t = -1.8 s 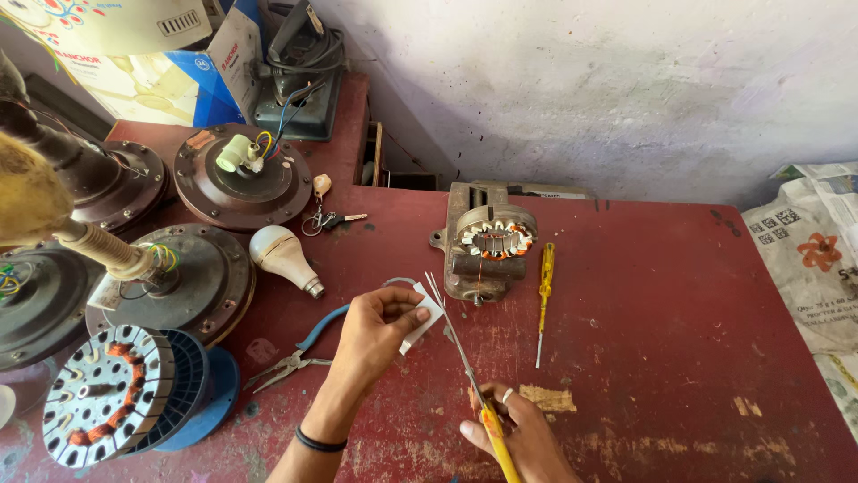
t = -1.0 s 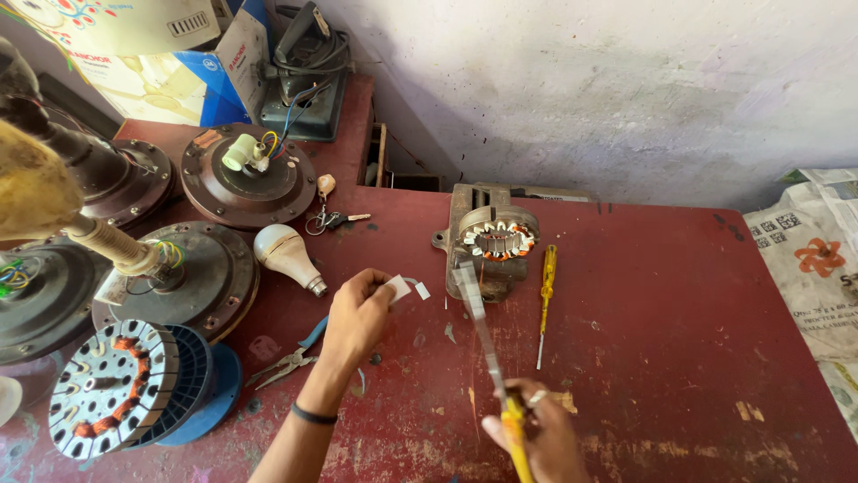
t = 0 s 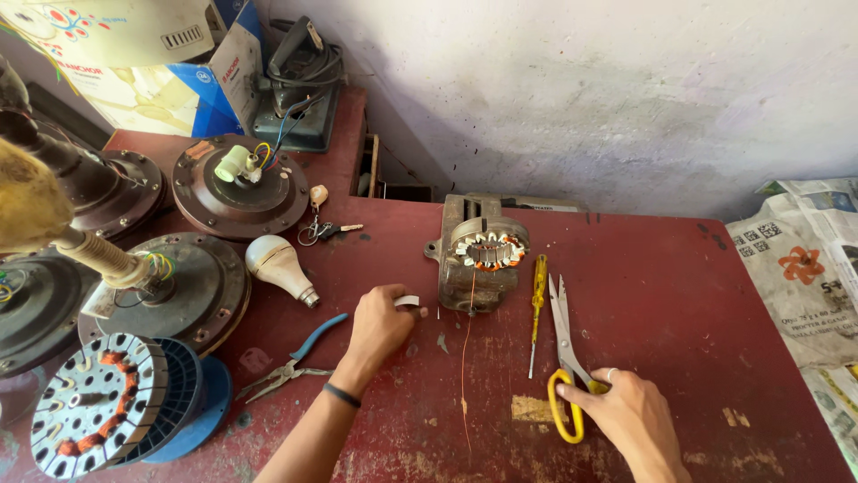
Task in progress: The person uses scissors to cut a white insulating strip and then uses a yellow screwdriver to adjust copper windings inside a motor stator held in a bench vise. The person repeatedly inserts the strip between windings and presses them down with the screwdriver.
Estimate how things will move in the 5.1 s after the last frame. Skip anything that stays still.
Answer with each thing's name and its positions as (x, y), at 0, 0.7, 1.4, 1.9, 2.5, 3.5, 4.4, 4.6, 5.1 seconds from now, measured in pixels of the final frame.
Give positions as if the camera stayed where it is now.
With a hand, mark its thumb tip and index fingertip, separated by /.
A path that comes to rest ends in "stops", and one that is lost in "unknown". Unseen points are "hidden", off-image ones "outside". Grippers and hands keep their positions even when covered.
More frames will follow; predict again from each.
yellow-handled scissors: (567, 360) (568, 361) (568, 361) (568, 361) (568, 361) (568, 361) (576, 381) (571, 383) (515, 392)
long white insulating strip: (406, 301) (425, 335) (450, 345) (461, 344) (471, 332) (438, 310) (413, 283) (413, 279) (419, 284)
small white insulation piece: (421, 311) (468, 350) (460, 327) (460, 333) (459, 319) (418, 311) (398, 290) stops
left hand: (427, 308)/(413, 302) (461, 346)/(454, 340) (450, 336)/(457, 336) (451, 337)/(456, 329) (454, 328)/(460, 326) (418, 317)/(421, 320) (398, 296)/(403, 294) (396, 291)/(401, 290) (400, 292)/(404, 283)
right hand: (562, 386)/(599, 377) (472, 365)/(473, 350) (485, 341)/(480, 340) (468, 333)/(477, 311) (469, 324)/(463, 319) (555, 340)/(558, 332) (584, 415)/(582, 408) (558, 430)/(552, 406) (499, 460)/(486, 416)

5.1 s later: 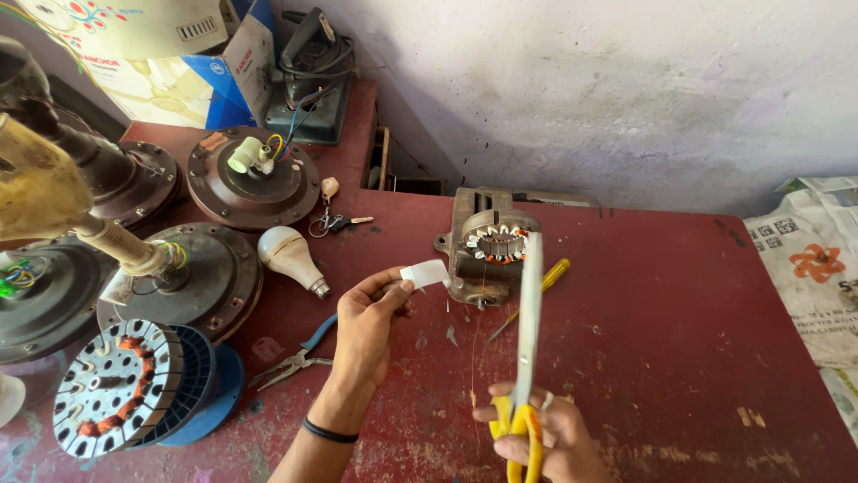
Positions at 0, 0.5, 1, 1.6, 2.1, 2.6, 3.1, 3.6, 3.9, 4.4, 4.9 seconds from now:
yellow-handled scissors: (523, 382) (478, 381) (473, 380) (471, 381) (467, 381) (468, 383) (469, 385) (593, 336) (596, 345) stops
long white insulating strip: (426, 274) (420, 254) (441, 284) (445, 289) (443, 292) (440, 293) (431, 272) (378, 244) (378, 244) (378, 244) (352, 234)
small white insulation piece: (408, 276) (400, 260) (428, 285) (432, 290) (426, 295) (424, 297) (425, 303) (414, 314) (419, 319) stops
left hand: (407, 282)/(411, 273) (402, 269)/(403, 260) (429, 289)/(431, 280) (432, 295)/(433, 287) (428, 301)/(427, 293) (425, 304)/(426, 295) (424, 308)/(426, 301) (413, 316)/(407, 309) (394, 303)/(398, 293) (403, 270)/(396, 240) (410, 278)/(379, 250)
right hand: (506, 450)/(493, 406) (482, 436)/(478, 419) (466, 413)/(466, 409) (461, 417)/(466, 407) (454, 417)/(467, 414) (457, 418)/(470, 414) (459, 420)/(471, 418) (590, 357)/(611, 345) (601, 371)/(619, 364) (526, 326)/(536, 316) (521, 322)/(520, 316)

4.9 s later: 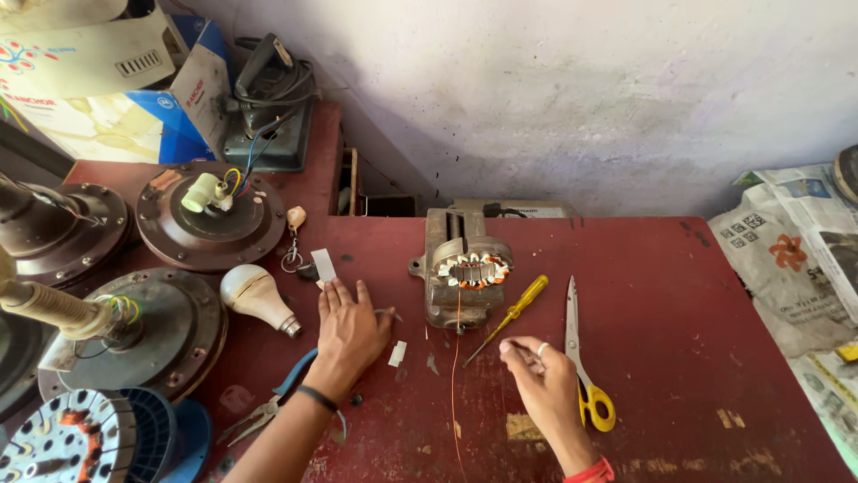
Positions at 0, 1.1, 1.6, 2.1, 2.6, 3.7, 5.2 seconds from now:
long white insulating strip: (324, 268) (340, 283) stops
thin copper wire: (453, 377) (459, 321) (469, 292) (459, 376) (478, 311) (472, 296) (462, 370)
left hand: (388, 308)/(354, 281) (443, 328)/(456, 342) (460, 289)/(474, 312) (463, 287)/(478, 305) (420, 282)/(422, 286) (440, 232)/(461, 248) (438, 286)/(454, 250)
right hand: (504, 348)/(502, 341) (468, 316)/(467, 306) (480, 293)/(486, 285) (466, 331)/(467, 318) (477, 316)/(476, 313) (469, 295)/(472, 296) (482, 288)/(491, 288)

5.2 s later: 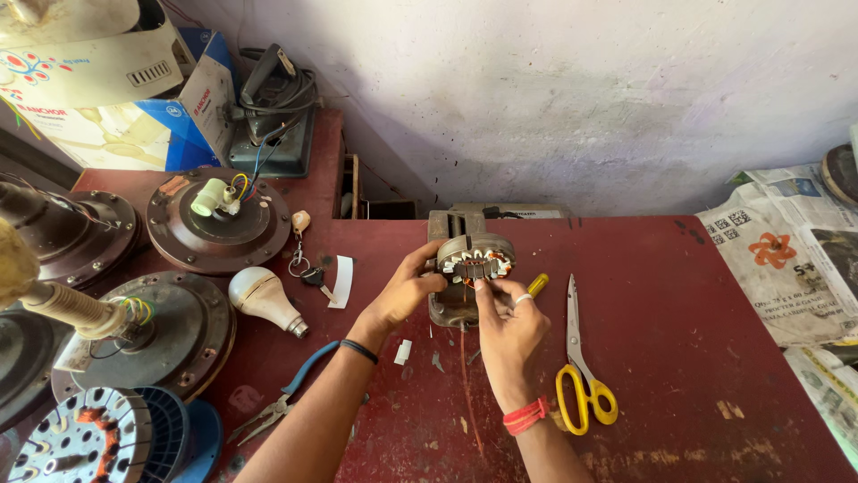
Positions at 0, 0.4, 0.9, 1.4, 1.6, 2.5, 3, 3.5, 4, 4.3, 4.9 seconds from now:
yellow screwdriver: (519, 305) (519, 305) (519, 305) (519, 305) (519, 305) (519, 305) (519, 305) (519, 305) (519, 305) (513, 310) (572, 356)
thin copper wire: (464, 365) (459, 367) (467, 367) (471, 372) (473, 373) (465, 376) (463, 377) (457, 385) stops
left hand: (439, 283)/(453, 248) (427, 262)/(462, 250) (430, 250)/(466, 248) (430, 254)/(465, 249) (436, 274)/(465, 252) (475, 292)/(468, 257) (472, 288)/(467, 253) (478, 291)/(470, 254) (476, 287)/(468, 258) (479, 286)/(464, 256) (480, 288)/(474, 261)
right hand: (482, 285)/(491, 285) (480, 282)/(486, 279) (477, 288)/(482, 287) (469, 296)/(470, 301) (466, 297)/(468, 299) (454, 317)/(458, 318) (461, 319)/(464, 319) (486, 282)/(491, 287) (495, 287)/(497, 291) (505, 311)/(518, 334) (540, 331)/(548, 325)

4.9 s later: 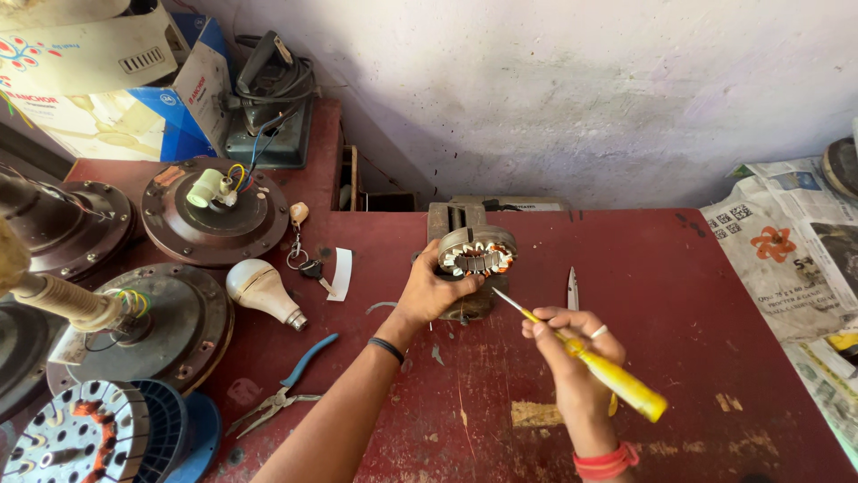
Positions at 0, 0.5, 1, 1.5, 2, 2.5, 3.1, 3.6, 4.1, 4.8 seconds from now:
yellow screwdriver: (574, 349) (524, 355) (494, 349) (490, 337) (492, 339) (492, 339) (500, 347) (500, 362) (560, 352) (501, 346)
right hand: (541, 325)/(549, 319) (504, 326)/(513, 325) (482, 321)/(489, 323) (482, 309)/(486, 312) (481, 310)/(488, 318) (482, 306)/(491, 320) (487, 313)/(498, 329) (489, 332)/(496, 344) (540, 341)/(542, 338) (488, 287)/(501, 223)

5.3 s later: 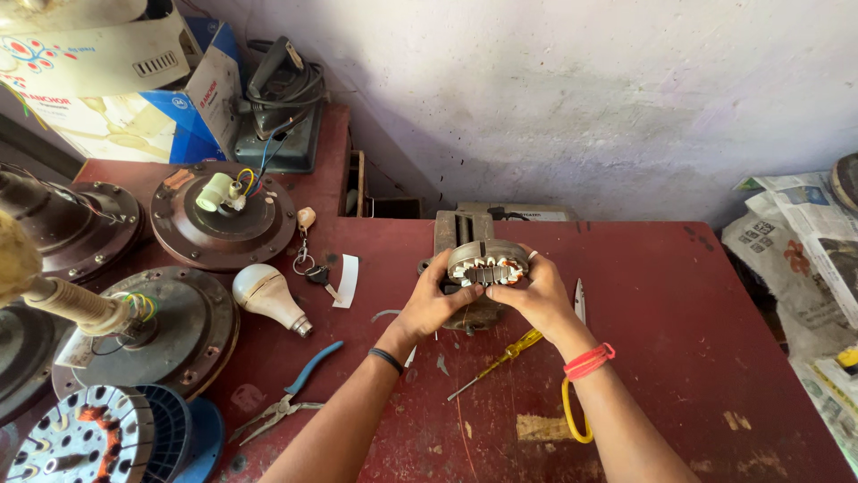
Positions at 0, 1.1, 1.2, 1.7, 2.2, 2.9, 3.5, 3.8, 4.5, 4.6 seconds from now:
yellow screwdriver: (507, 356) (571, 346) (591, 352) (551, 368) (559, 344) (544, 365) (581, 387) (565, 396) (543, 422) (543, 422)
left hand: (481, 291)/(476, 262) (481, 295)/(480, 280) (481, 296)/(480, 280) (479, 295)/(476, 283) (480, 297)/(480, 283) (480, 294)/(478, 282) (480, 291)/(479, 272) (486, 304)/(453, 246) (458, 435)/(475, 450) (461, 433)/(474, 453)
right hand: (489, 290)/(494, 257) (572, 338)/(577, 337) (590, 346)/(599, 341) (531, 364)/(544, 349) (536, 335)/(546, 326) (522, 351)/(533, 353) (562, 376)/(569, 375) (552, 366)/(563, 362) (477, 331)/(471, 309) (472, 328)/(466, 309)

